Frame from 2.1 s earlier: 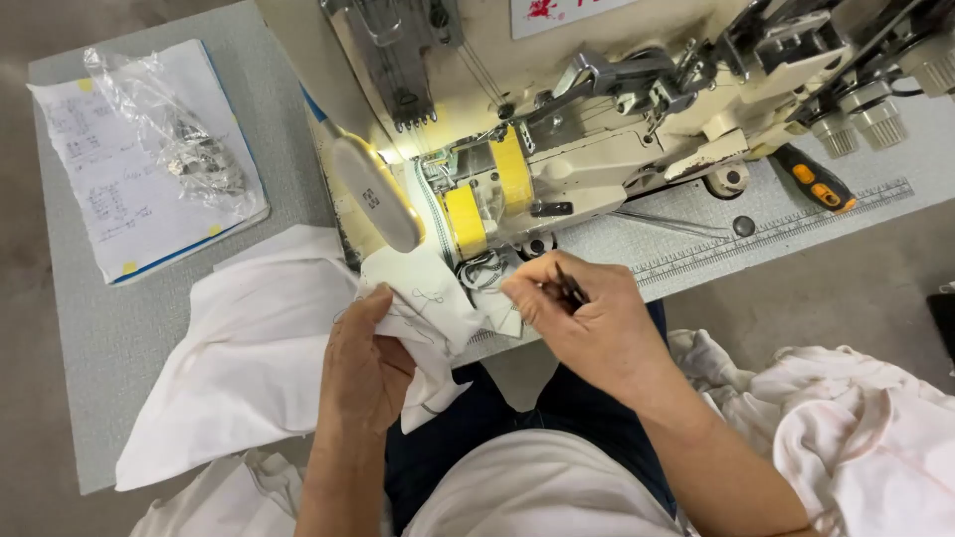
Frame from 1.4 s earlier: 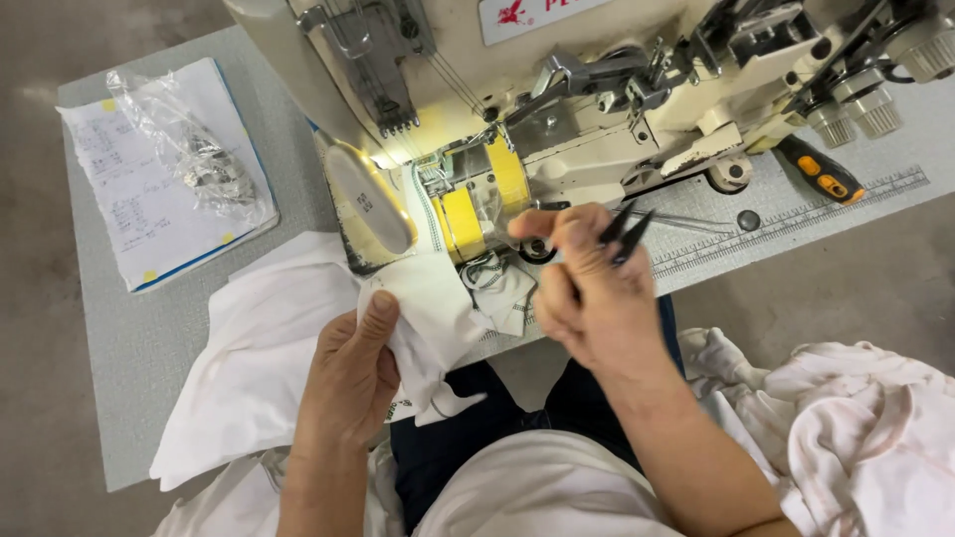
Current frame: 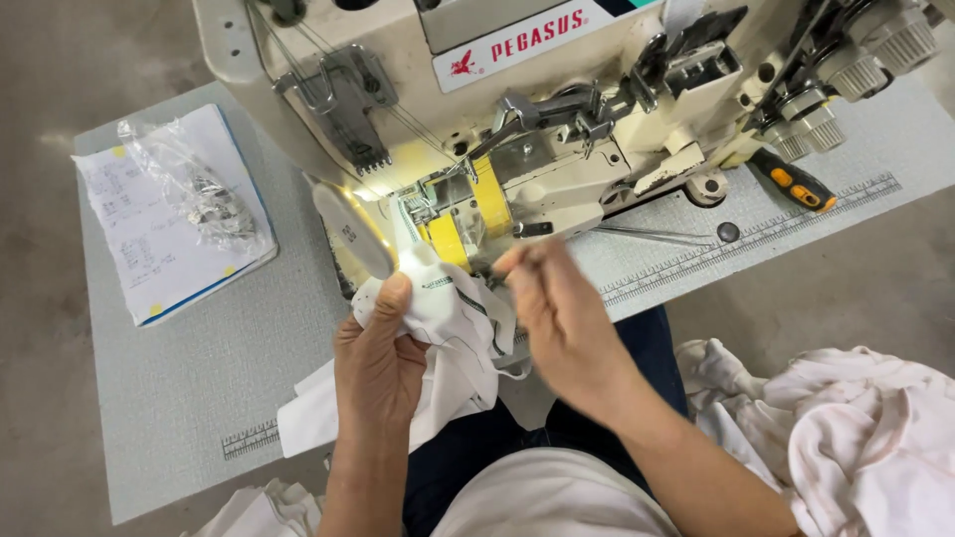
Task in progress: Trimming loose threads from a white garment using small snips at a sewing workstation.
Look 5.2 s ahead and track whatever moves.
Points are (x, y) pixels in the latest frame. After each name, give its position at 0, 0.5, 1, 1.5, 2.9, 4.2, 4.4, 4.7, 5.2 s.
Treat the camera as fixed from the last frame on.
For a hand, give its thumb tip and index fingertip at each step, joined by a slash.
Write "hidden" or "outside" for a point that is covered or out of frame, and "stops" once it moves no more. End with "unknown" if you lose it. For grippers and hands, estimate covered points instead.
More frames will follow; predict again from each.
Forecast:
small black thread snips: hidden (457, 305) (464, 300) (464, 304) (469, 308) (495, 262) (496, 299) (503, 285) (513, 262)
left hand: (398, 272)/(405, 274) (403, 282)/(399, 280) (410, 283)/(400, 275) (407, 271)/(399, 268) (418, 291)/(408, 291) (420, 307)/(423, 300) (402, 291)/(410, 287) (422, 303)/(428, 308) (413, 282)/(416, 268)
right hand: (519, 271)/(499, 277) (427, 308)/(421, 307) (440, 293)/(436, 305) (440, 301)/(434, 305) (442, 307)/(445, 328) (441, 264)/(456, 279) (460, 285)/(455, 283) (444, 307)/(441, 302) (466, 261)/(461, 264)

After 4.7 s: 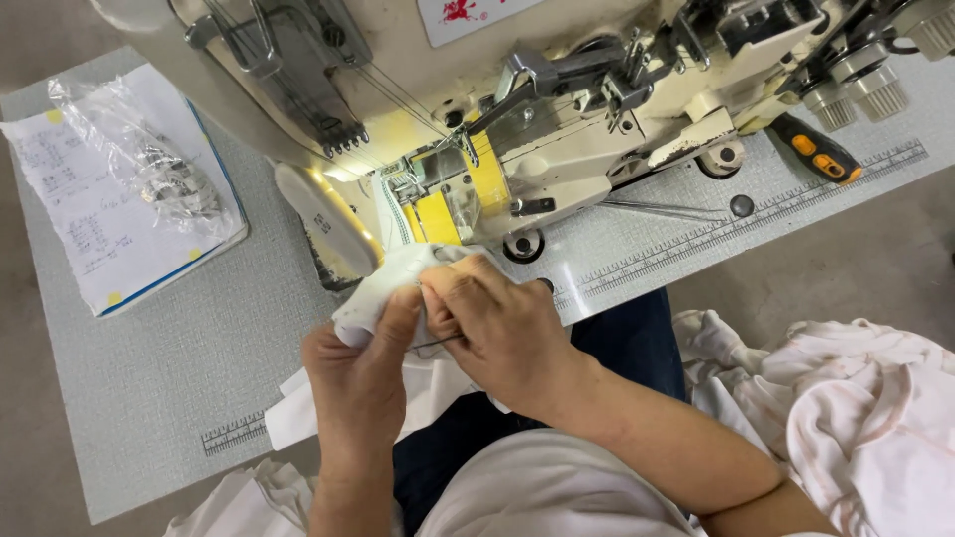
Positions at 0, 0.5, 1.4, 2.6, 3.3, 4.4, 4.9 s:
small black thread snips: (506, 275) (517, 249) (465, 294) (465, 300) (467, 300) (522, 267) (454, 304)
left hand: (414, 295)/(420, 300) (403, 271)/(405, 254) (394, 276)/(393, 255) (401, 266)/(403, 248) (403, 266)/(400, 249) (382, 273)/(381, 250) (386, 267)/(384, 249)
right hand: (438, 298)/(435, 294) (463, 249)/(458, 251) (432, 282)/(423, 289) (437, 293)/(430, 301) (437, 291)/(429, 296) (478, 265)/(477, 281) (426, 292)/(419, 295)

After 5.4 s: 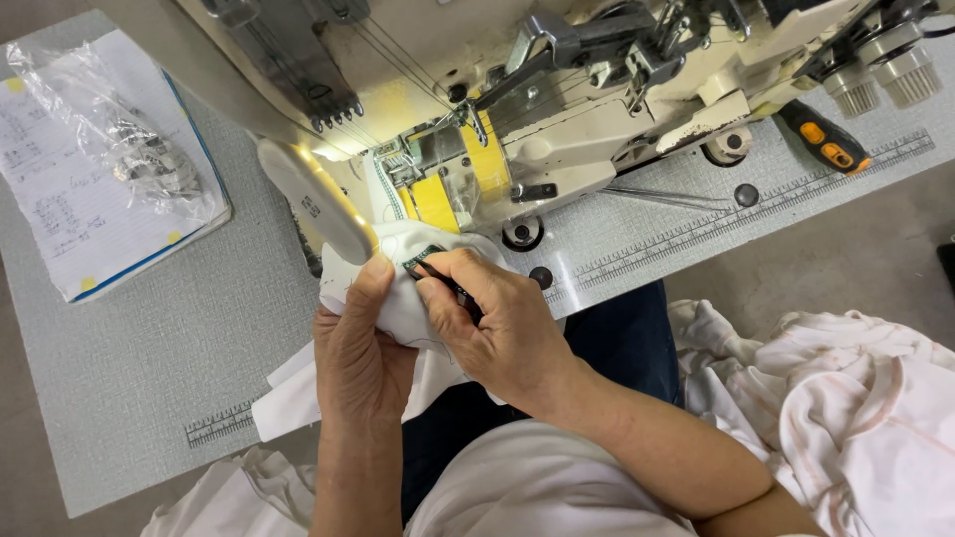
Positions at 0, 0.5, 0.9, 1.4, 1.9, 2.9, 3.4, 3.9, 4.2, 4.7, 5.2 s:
white garment with green stitching: (403, 322) (418, 327) (412, 327) (419, 333) (424, 324) (418, 324) (393, 310) (422, 324) (425, 330) (411, 323) (411, 326)
small black thread snips: (454, 288) (477, 293) (484, 290) (463, 284) (509, 260) (464, 289) (470, 288) (493, 276) (485, 258) (462, 301) (463, 298)
left hand: (382, 257)/(381, 239) (412, 268)/(401, 247) (385, 272)/(378, 241) (406, 266)/(400, 248) (390, 260)/(385, 235) (406, 259)/(391, 237) (425, 272)/(408, 253) (398, 271)/(393, 251) (400, 281)/(401, 265) (388, 270)/(379, 242) (389, 272)/(380, 246)
right hand: (424, 274)/(416, 283) (444, 281)/(443, 294) (437, 281)/(435, 256) (423, 271)/(426, 279) (479, 253)/(469, 244) (437, 280)/(429, 288) (430, 271)/(434, 289) (448, 264)/(454, 270) (432, 259)/(467, 290) (437, 309)/(424, 291) (437, 298)/(429, 284)

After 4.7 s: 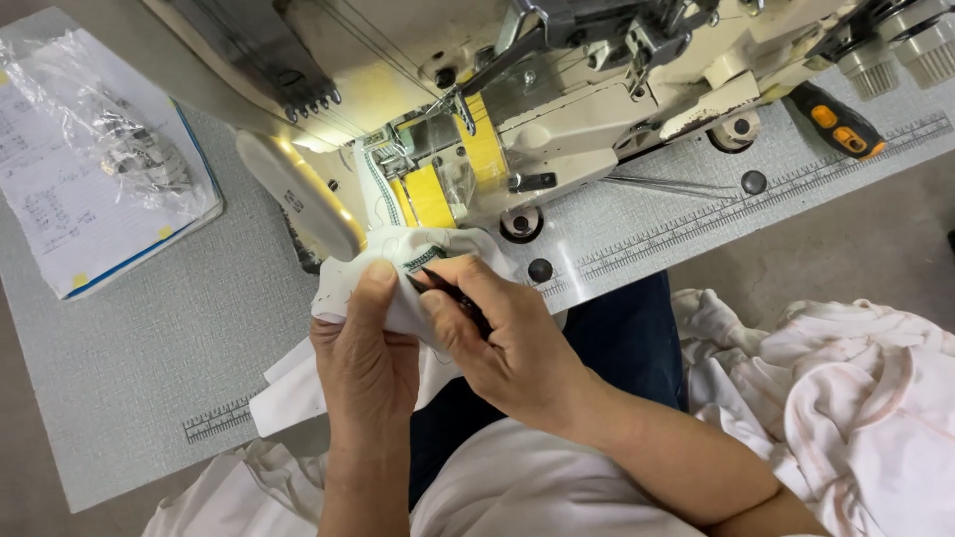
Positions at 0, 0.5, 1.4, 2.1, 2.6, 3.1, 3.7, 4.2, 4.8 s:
white garment with green stitching: (406, 319) (406, 321) (414, 323) (419, 324) (417, 326) (414, 330) (406, 378) (418, 304) (410, 339)
small black thread snips: (457, 297) (458, 293) (463, 294) (494, 276) (511, 224) (531, 217) (582, 287) (583, 176) (482, 319)
left hand: (381, 265)/(371, 236) (383, 267)/(373, 239) (393, 274)/(381, 240) (390, 266)/(380, 243) (356, 277)/(363, 273) (321, 280)/(336, 271) (221, 266)/(233, 261) (252, 183)/(275, 202) (361, 229)/(371, 247)
right hand: (430, 306)/(417, 287) (431, 294)/(423, 279) (434, 290)/(433, 292) (450, 270)/(453, 275) (456, 234)/(464, 262) (477, 213)/(467, 228) (524, 310)/(520, 331) (523, 178)/(525, 196) (434, 277)/(411, 267)

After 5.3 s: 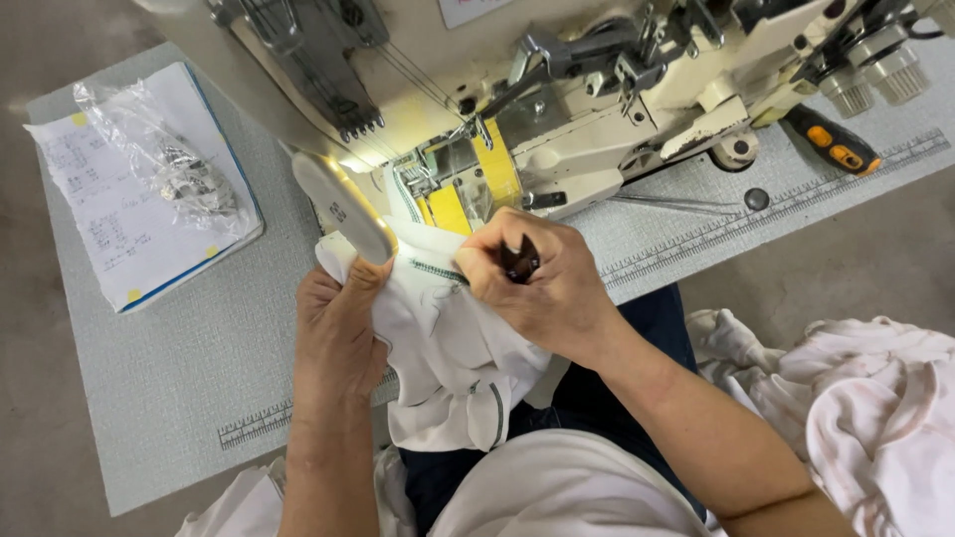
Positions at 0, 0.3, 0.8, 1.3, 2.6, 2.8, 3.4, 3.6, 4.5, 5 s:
small black thread snips: (518, 260) (502, 302) (474, 308) (529, 271) (457, 303) (457, 301) (457, 304) (457, 298) (457, 301) (498, 272)
left hand: (386, 245)/(394, 257) (378, 243)/(402, 255) (406, 274)/(410, 301) (387, 252)/(394, 249) (386, 272)/(375, 257) (388, 270)/(378, 255) (383, 270)/(374, 260) (383, 273)/(379, 269) (386, 274)/(381, 270) (390, 282)/(378, 264)
right hand: (460, 261)/(464, 273) (455, 286)/(449, 278) (453, 278)/(447, 273) (488, 259)/(481, 259) (425, 306)/(414, 296) (429, 300)/(420, 294) (427, 309)/(418, 298) (429, 301)/(420, 300) (430, 302)/(419, 304) (474, 261)/(470, 288)

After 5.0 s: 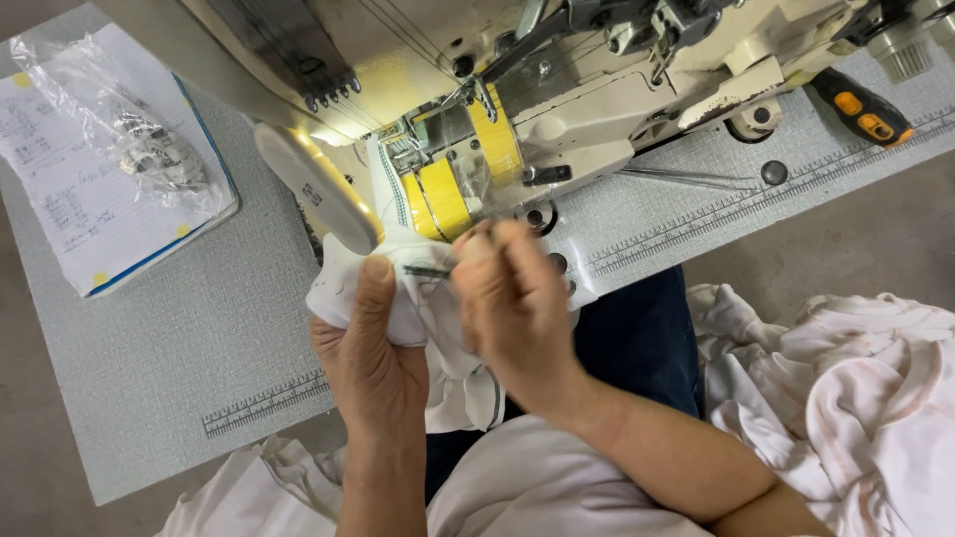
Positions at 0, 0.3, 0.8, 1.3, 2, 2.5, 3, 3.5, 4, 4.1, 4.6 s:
white garment with green stitching: (433, 331) (429, 334) (432, 336) (433, 331) (396, 519) (396, 315) (426, 306) (446, 307) (444, 309) (447, 307) (450, 352)
small black thread snips: (500, 257) (459, 298) (459, 291) (539, 266) (541, 522) (531, 235) (523, 237) (549, 233) (541, 238) (542, 240) (571, 257)
left hand: (379, 266)/(365, 246) (374, 264)/(365, 250) (378, 261)/(373, 256) (370, 266)/(362, 255) outside/(391, 498) (337, 192)/(337, 240) (438, 283)/(447, 270) (407, 264)/(420, 256) (454, 260)/(440, 244) (441, 256)/(448, 254) (412, 358)/(421, 336)
right hand: (472, 244)/(468, 274) (430, 308)/(414, 294) (424, 293)/(414, 284) (494, 263)/(506, 279) outside/(439, 528) (465, 243)/(483, 279) (462, 256)/(476, 280) (489, 228)/(502, 292) (480, 240)/(490, 289) (479, 246)/(490, 294) (517, 275)/(498, 313)

